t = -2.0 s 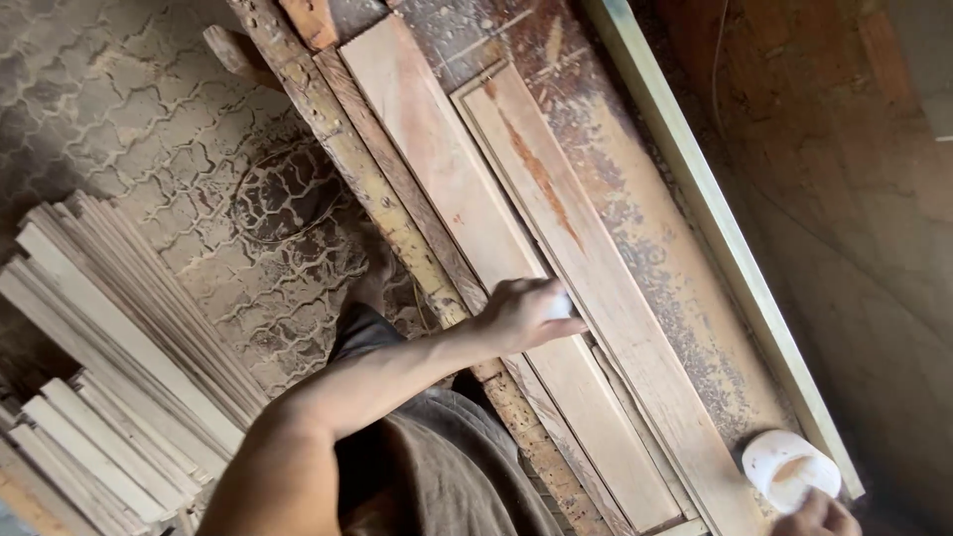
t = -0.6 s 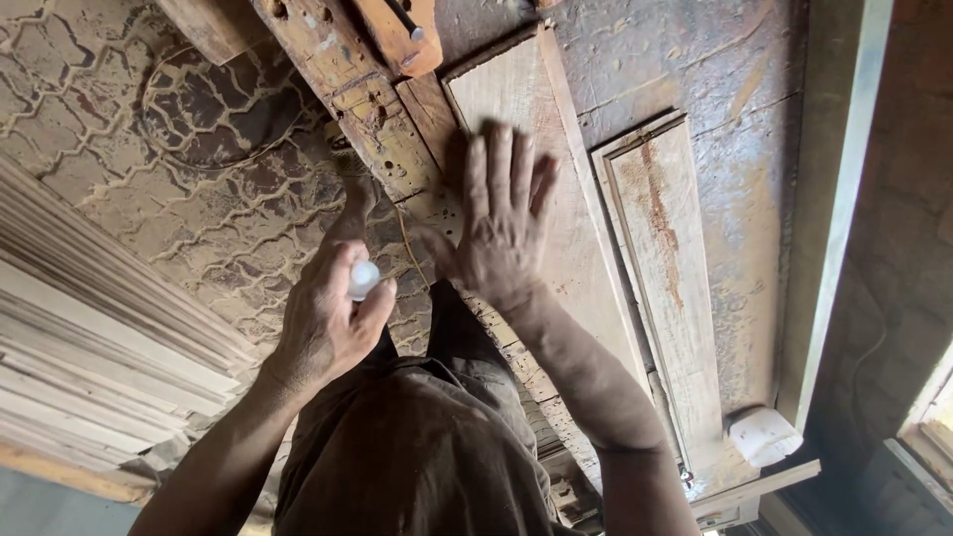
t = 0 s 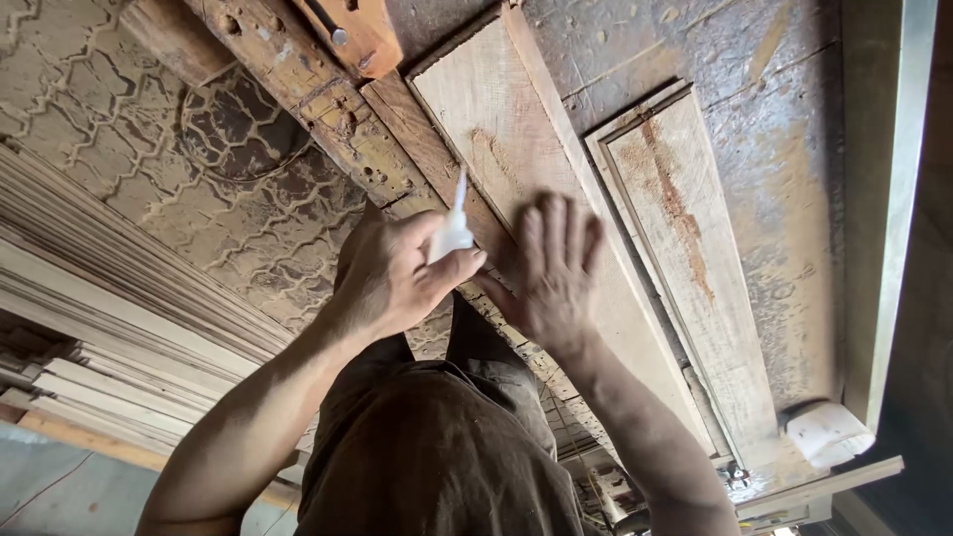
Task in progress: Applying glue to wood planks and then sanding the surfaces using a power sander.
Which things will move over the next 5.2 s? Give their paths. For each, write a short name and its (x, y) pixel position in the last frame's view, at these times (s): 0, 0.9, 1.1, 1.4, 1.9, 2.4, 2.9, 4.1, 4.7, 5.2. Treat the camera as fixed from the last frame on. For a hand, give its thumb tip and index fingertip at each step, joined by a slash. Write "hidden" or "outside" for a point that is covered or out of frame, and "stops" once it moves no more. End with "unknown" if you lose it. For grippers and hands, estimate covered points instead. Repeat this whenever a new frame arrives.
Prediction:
small white glue bottle: (453, 234) (472, 255) (470, 255) (466, 257) (451, 238) (374, 268) (455, 263) (808, 398) (818, 365) (818, 365)
power sander with yellow-rimmed disc: hidden hidden hidden hidden hidden hidden hidden outside outside (616, 489)
left hand: (474, 252)/(457, 246) (493, 260)/(483, 268) (493, 264)/(480, 274) (491, 267)/(476, 274) (471, 257)/(460, 248) (403, 286)/(390, 271) (475, 286)/(454, 270) (786, 397)/(789, 391) (684, 356)/(676, 339) (532, 140)/(474, 108)
right hand: (476, 282)/(537, 204) (525, 317)/(597, 257) (526, 317)/(599, 257) (525, 317)/(597, 258) (501, 310)/(586, 245) (424, 375)/(454, 377) (586, 340)/(643, 322) (677, 509)/(690, 524) unknown

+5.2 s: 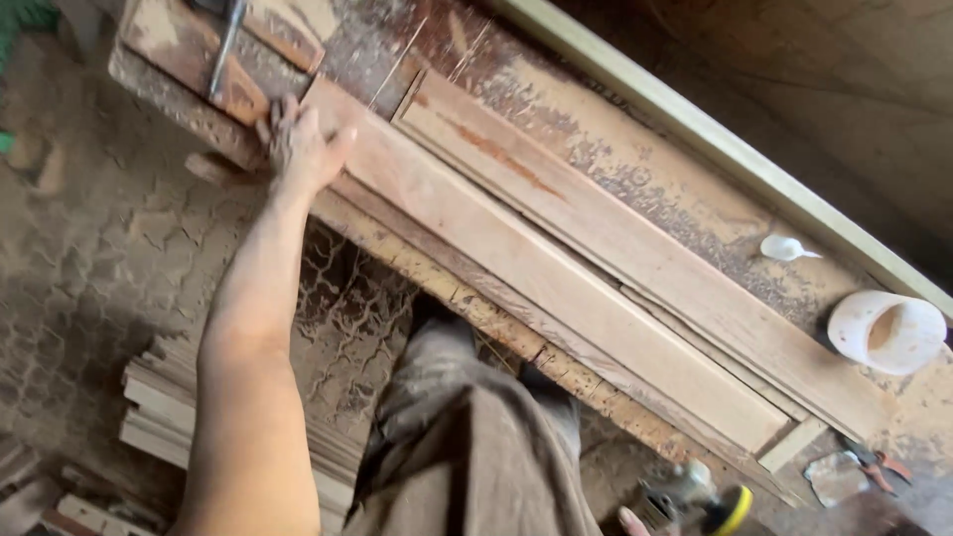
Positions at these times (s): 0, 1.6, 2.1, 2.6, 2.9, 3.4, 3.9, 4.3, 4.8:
power sander with yellow-rimmed disc: (688, 503) (547, 380) (541, 334) (617, 372) (544, 333) (280, 153) (284, 186) (296, 182) (277, 129)
right hand: (613, 516)/(639, 485) (502, 408)/(563, 370) (437, 377)/(445, 314) (564, 379)/(549, 358) (508, 349)/(508, 330) (270, 218)/(296, 196) (251, 233)/(275, 217) (263, 228)/(282, 219) (249, 178)/(277, 171)

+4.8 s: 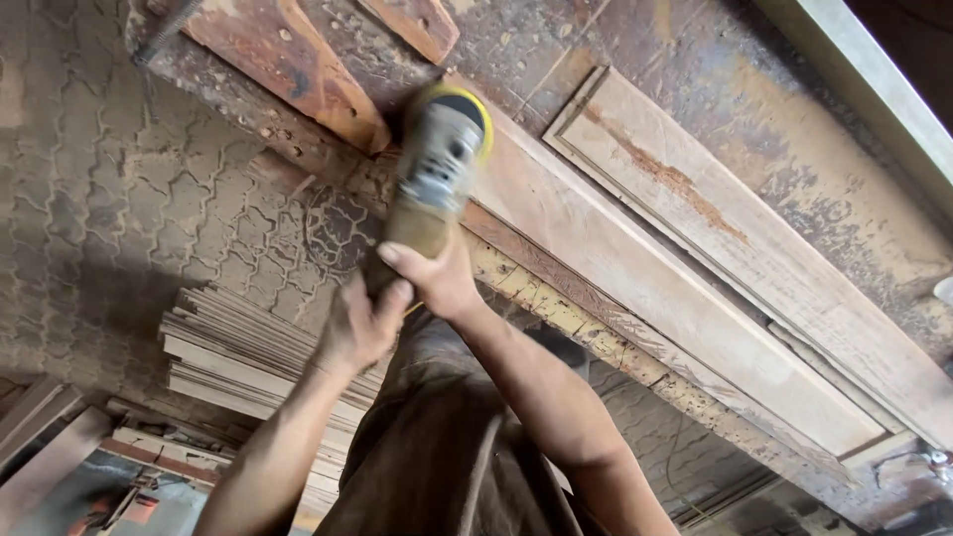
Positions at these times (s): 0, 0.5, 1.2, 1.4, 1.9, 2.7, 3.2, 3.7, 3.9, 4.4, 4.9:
power sander with yellow-rimmed disc: (429, 194) (455, 207) (684, 369) (755, 421) (840, 466) (432, 226) (641, 352) (815, 459) (847, 477) (820, 481) (805, 464)
left hand: (414, 291)/(398, 269) (430, 301)/(420, 272) (654, 425)/(619, 391) (723, 466)/(695, 425) (805, 504)/(754, 454) (431, 300)/(431, 304) (605, 412)/(571, 389) (777, 487)/(746, 451) (805, 506)/(782, 464) (776, 506)/(753, 468) (763, 499)/(741, 462)
right hand: (390, 255)/(403, 222) (415, 273)/(425, 239) (676, 415)/(678, 369) (754, 462)/(753, 417) (805, 472)/(786, 453) (426, 292)/(430, 226) (628, 401)/(632, 356) (815, 491)/(803, 454) (837, 504)/(817, 467) (825, 518)/(804, 478) (786, 491)/(779, 461)

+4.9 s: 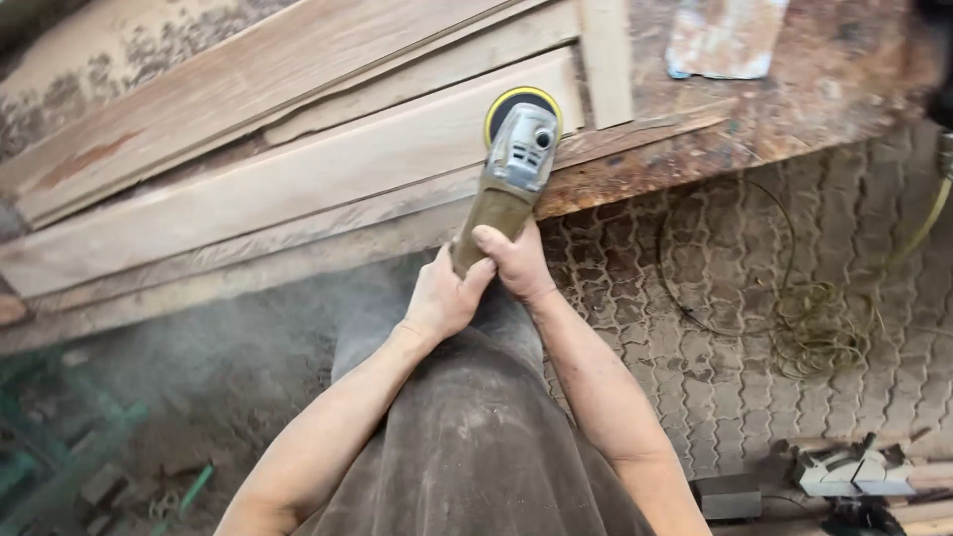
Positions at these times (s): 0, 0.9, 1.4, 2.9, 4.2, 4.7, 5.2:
power sander with yellow-rimmed disc: (509, 182) (369, 224) (124, 308) (132, 300) (155, 288) (437, 227) (130, 318)
left hand: (479, 265)/(457, 247) (359, 300)/(349, 287) (154, 353)/(177, 335) (131, 368)/(161, 347) (177, 346)/(200, 345) (404, 296)/(400, 281) (145, 378)/(180, 372)
right hand: (468, 237)/(470, 211) (349, 272)/(354, 253) (114, 350)/(137, 314) (132, 343)/(151, 325) (140, 339)/(161, 306) (451, 244)/(442, 234) (129, 363)/(150, 348)

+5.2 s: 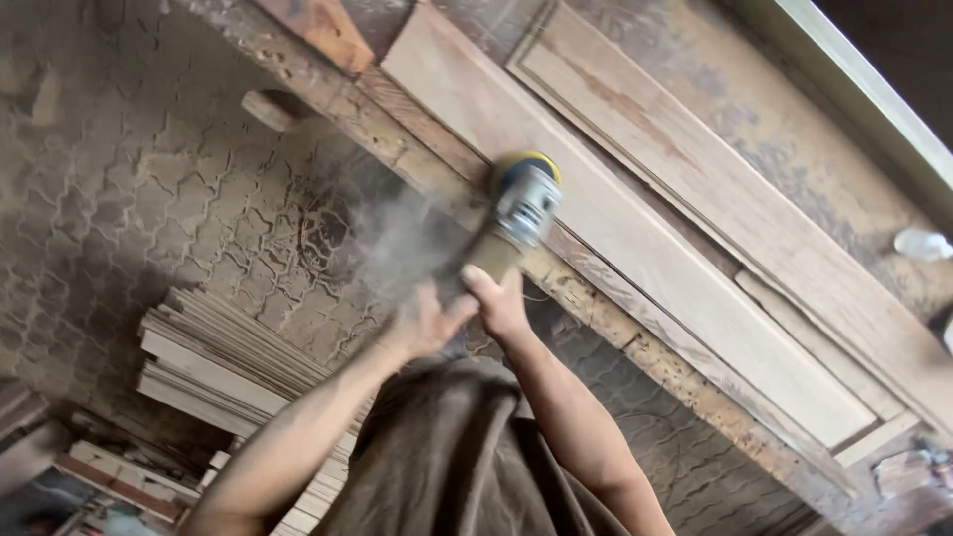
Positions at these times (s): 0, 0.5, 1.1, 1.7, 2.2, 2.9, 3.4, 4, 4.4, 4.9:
long pale bevelled wood plank: (618, 238) (618, 238) (624, 226) (593, 255) (553, 260) stops
power sander with yellow-rimmed disc: (506, 234) (500, 237) (436, 351) (367, 438) (376, 380) (425, 338) (429, 284) (434, 308) (401, 290) (412, 299)
left hand: (475, 301)/(456, 297) (458, 298)/(440, 289) (458, 391)/(449, 352) (380, 457)/(377, 413) (407, 385)/(375, 376) (438, 345)/(426, 326) (457, 289)/(421, 285) (472, 316)/(431, 314) (438, 301)/(395, 300) (448, 310)/(405, 309)
right hand: (471, 271)/(469, 259) (457, 269)/(456, 255) (622, 250)/(666, 207) (606, 290)/(623, 282) (485, 425)/(474, 363) (543, 302)/(552, 237) (548, 285)/(559, 216) stops

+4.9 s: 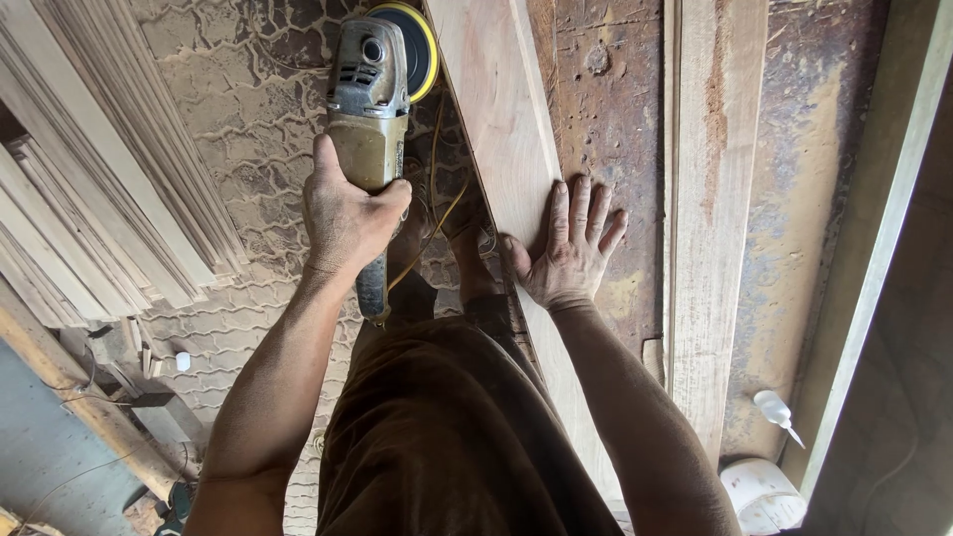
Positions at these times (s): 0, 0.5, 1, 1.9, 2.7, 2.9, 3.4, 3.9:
long pale bevelled wood plank: (529, 216) (529, 216) (529, 216) (529, 216) (529, 216) (529, 216) (529, 216) (535, 264)
power sander with yellow-rimmed disc: (369, 141) (376, 154) (381, 149) (395, 138) (272, 227) (256, 266) outside outside
left hand: (400, 184)/(353, 145) (403, 196)/(356, 157) (412, 190)/(372, 151) (416, 171)/(387, 137) (271, 283)/(301, 231) (235, 342)/(291, 279) outside/(432, 505) (495, 291)/(540, 282)
right hand: (506, 237)/(567, 182) (506, 237)/(567, 182) (506, 237)/(569, 182) (508, 236)/(569, 183) (310, 368)/(364, 319) (277, 393)/(342, 308) (353, 527)/(429, 439) outside

